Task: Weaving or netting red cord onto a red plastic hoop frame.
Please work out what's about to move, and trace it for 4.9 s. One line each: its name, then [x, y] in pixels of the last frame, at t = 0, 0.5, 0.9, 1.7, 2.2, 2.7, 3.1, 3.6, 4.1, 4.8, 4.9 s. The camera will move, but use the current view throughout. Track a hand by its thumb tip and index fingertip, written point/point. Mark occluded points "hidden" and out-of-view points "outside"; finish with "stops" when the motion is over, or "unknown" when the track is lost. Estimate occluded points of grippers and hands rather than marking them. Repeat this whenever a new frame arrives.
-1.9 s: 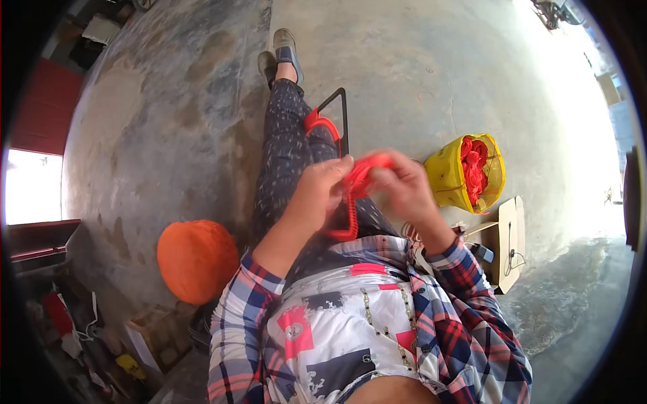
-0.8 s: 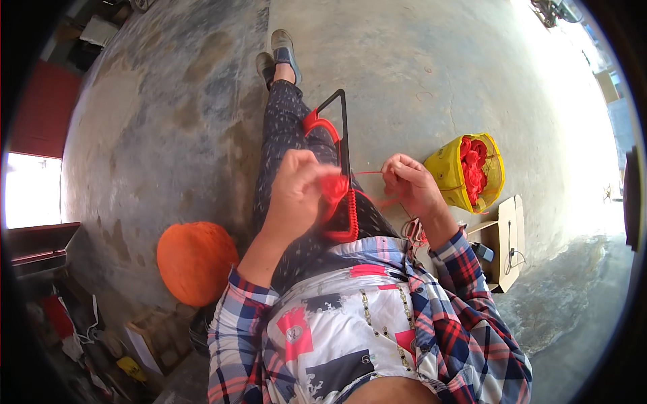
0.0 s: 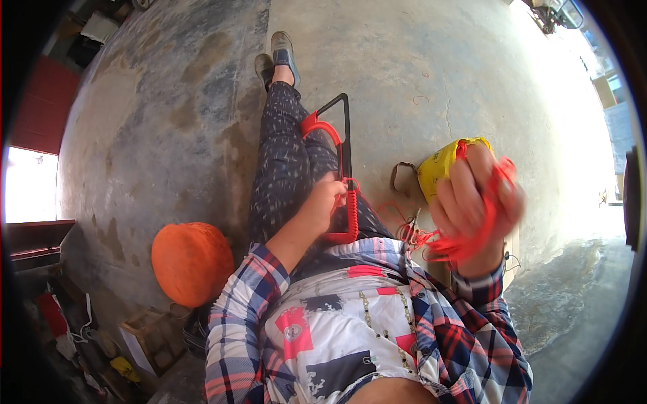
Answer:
bundle of red cord: [485, 220] [522, 254] [525, 214] [522, 164] [400, 207] [322, 199] [385, 168] [503, 291] [380, 206] [410, 146] [461, 143]
left hand: [343, 189]/[351, 182] [343, 178]/[346, 161] [339, 201]/[337, 197] [343, 177]/[336, 166] [376, 210]/[375, 198] [322, 204]/[331, 198] [331, 176]/[326, 165] [343, 187]/[352, 181] [325, 174]/[325, 181] [350, 165]/[344, 171] [340, 165]/[336, 167]
right hand: [515, 181]/[494, 192] [560, 240]/[544, 218] [358, 205]/[357, 201] [524, 158]/[515, 180] [406, 205]/[393, 225] [364, 185]/[359, 186] [386, 164]/[384, 168] [546, 275]/[511, 272] [382, 207]/[388, 205] [423, 128]/[410, 128] [476, 120]/[464, 122]

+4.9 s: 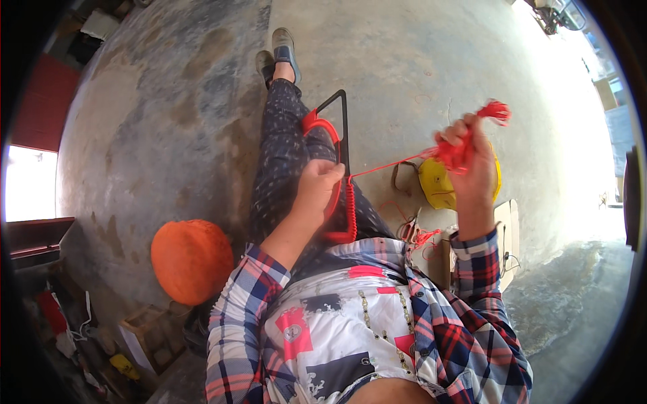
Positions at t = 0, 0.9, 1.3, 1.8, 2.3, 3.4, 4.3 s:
bundle of red cord: [465, 143] [318, 181] [348, 165] [385, 146] [536, 285] [361, 162] [420, 168]
left hand: [342, 164]/[337, 166] [311, 170]/[315, 161] [342, 204]/[340, 199] [336, 179]/[341, 169] [345, 185]/[350, 176] [348, 152]/[342, 168] [338, 175]/[342, 175]
right hand: [480, 121]/[468, 122] [383, 182]/[369, 192] [354, 191]/[351, 196] [405, 128]/[394, 130] unknown

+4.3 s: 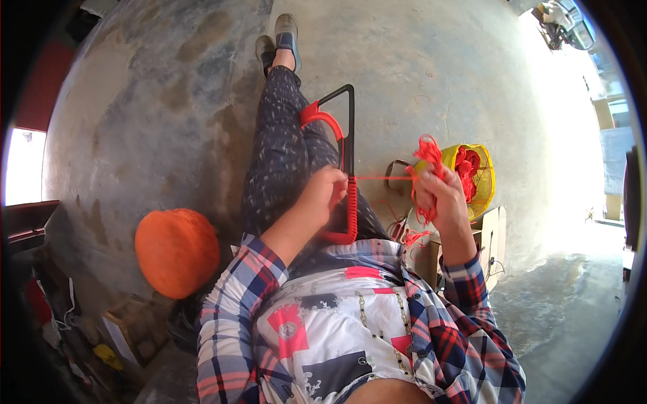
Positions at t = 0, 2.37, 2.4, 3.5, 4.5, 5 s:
bundle of red cord: [429, 177] [430, 167] [435, 170] [439, 231] [496, 170] [482, 206]
left hand: [342, 175]/[346, 175] [339, 175]/[340, 166] [342, 177]/[345, 169] [356, 183]/[356, 162] [344, 158]/[346, 159] [343, 173]/[338, 167]
right hand: [422, 171]/[425, 178] [446, 165]/[445, 170] [465, 164]/[466, 169] [446, 224]/[443, 215] [512, 159]/[499, 168] [488, 196]/[483, 211]

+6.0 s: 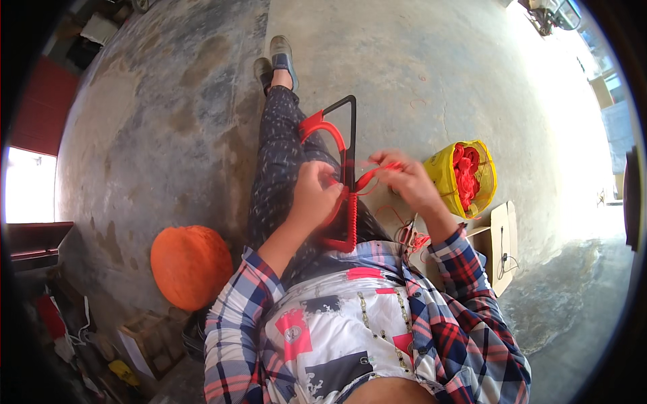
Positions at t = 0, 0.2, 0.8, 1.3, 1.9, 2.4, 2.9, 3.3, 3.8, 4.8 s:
bundle of red cord: [378, 173] [425, 174] [518, 274] [486, 184] [460, 138] [480, 194] [323, 177] [378, 191] [489, 222] [403, 194]
left hand: [334, 184]/[331, 170] [345, 193]/[352, 186] [339, 183]/[337, 159] [341, 197]/[331, 208] [340, 173]/[340, 173] [347, 185]/[335, 167] [310, 174]/[314, 167] [336, 190]/[336, 182] [344, 191]/[351, 181] [343, 195]/[349, 183]
right hand: [381, 167]/[379, 172] [451, 141]/[446, 157] [591, 258]/[566, 240] [358, 206]/[357, 199] [482, 122]/[471, 118] [491, 174]/[481, 173] [396, 167]/[383, 178] [358, 190]/[354, 191] [522, 177]/[510, 185] [396, 197]/[396, 184]

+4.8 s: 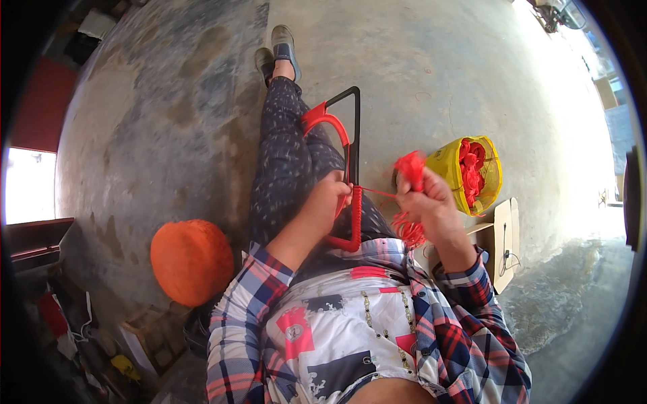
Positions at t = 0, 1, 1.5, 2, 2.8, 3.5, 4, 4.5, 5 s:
red and black hoop frame: [335, 168] [331, 165] [332, 166] [335, 168] [335, 168] [332, 169] [259, 222] [257, 224] [247, 233]
bundle of red cord: [410, 194] [365, 183] [449, 148] [389, 177] [401, 208] [423, 215] [360, 227] [344, 230] [362, 236]
left hand: [348, 191]/[353, 178] [340, 186]/[336, 185] [349, 174]/[342, 160] [350, 188]/[357, 179] [359, 192]/[356, 182] [405, 224]/[382, 212] [327, 236]/[323, 236] [317, 225]/[314, 228] [306, 235]/[306, 237]
right hand: [404, 196]/[404, 184] [354, 186]/[353, 168] [470, 131]/[456, 123] [384, 166]/[383, 176] [396, 197]/[400, 206] [423, 199]/[423, 210] [354, 219]/[343, 226] [326, 242]/[318, 245] [347, 251]/[344, 250]

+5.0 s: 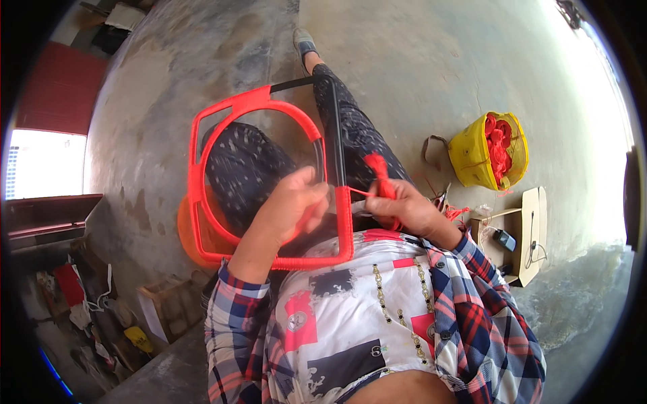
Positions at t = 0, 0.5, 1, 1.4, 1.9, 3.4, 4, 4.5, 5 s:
red and black hoop frame: [268, 176] [270, 176] [271, 175] [272, 174] [270, 176] [274, 173] [272, 174] [282, 177] [300, 165]
bundle of red cord: [384, 190] [490, 161] [317, 203] [343, 173] [314, 151] [399, 196] [378, 227] hidden hidden
left hand: [327, 182]/[327, 185] [318, 173]/[328, 186] [290, 167]/[315, 171] [323, 182]/[323, 183] [323, 184]/[323, 174] [338, 189]/[332, 186] [312, 164]/[333, 162] [341, 186]/[361, 182] [373, 198]/[384, 194]
right hand: [368, 203]/[365, 204] [503, 145]/[493, 143] [333, 194]/[311, 177] [381, 160]/[385, 153] [335, 199]/[330, 189] [391, 192]/[391, 185] [400, 232]/[381, 210] [382, 193]/[380, 176] [407, 207]/[409, 196]

